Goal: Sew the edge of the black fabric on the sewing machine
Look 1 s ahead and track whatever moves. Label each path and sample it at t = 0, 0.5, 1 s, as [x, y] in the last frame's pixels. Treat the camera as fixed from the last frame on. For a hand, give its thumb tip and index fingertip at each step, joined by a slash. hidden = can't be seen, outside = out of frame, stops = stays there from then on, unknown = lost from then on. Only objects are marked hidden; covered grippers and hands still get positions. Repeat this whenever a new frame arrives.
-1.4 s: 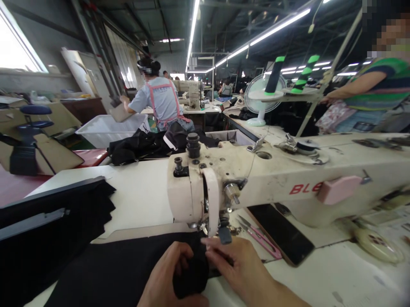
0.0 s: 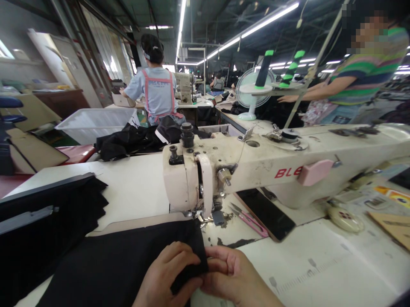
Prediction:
black fabric piece with beige lining: [122, 263] [120, 264] [113, 255]
left hand: [197, 275]/[201, 269] [194, 273]/[200, 280] [182, 234]/[195, 225]
right hand: [200, 289]/[191, 260] [210, 274]/[200, 263] [206, 266]/[199, 271]

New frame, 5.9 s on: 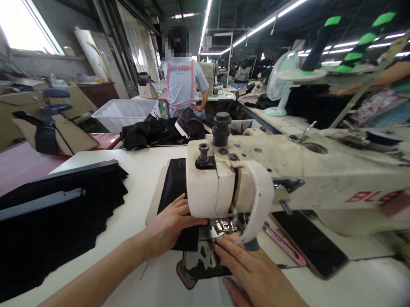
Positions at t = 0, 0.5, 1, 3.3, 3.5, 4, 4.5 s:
black fabric piece with beige lining: [174, 194] [149, 239] [147, 244] [142, 238] [143, 239] [142, 239] [140, 232]
left hand: [188, 224]/[203, 228] [185, 272]/[197, 239] [194, 269]/[216, 253] [201, 213]/[202, 217] [214, 280]/[217, 259] [198, 272]/[218, 252] [211, 245]/[219, 243]

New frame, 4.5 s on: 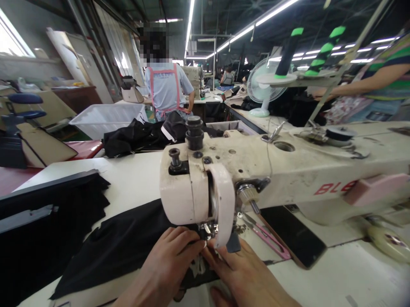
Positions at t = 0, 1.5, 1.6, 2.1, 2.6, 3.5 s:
black fabric piece with beige lining: [122, 247] [125, 247] [123, 248] [121, 240] [121, 243] [120, 238]
left hand: [199, 251]/[208, 247] [200, 246]/[206, 255] [199, 247]/[206, 255] [196, 236]/[201, 246] [195, 237]/[202, 246] [191, 223]/[198, 227]
right hand: [213, 288]/[199, 251] [228, 283]/[205, 256] [227, 281]/[204, 256] [225, 266]/[208, 256] [225, 265]/[202, 247] [226, 264]/[211, 256]

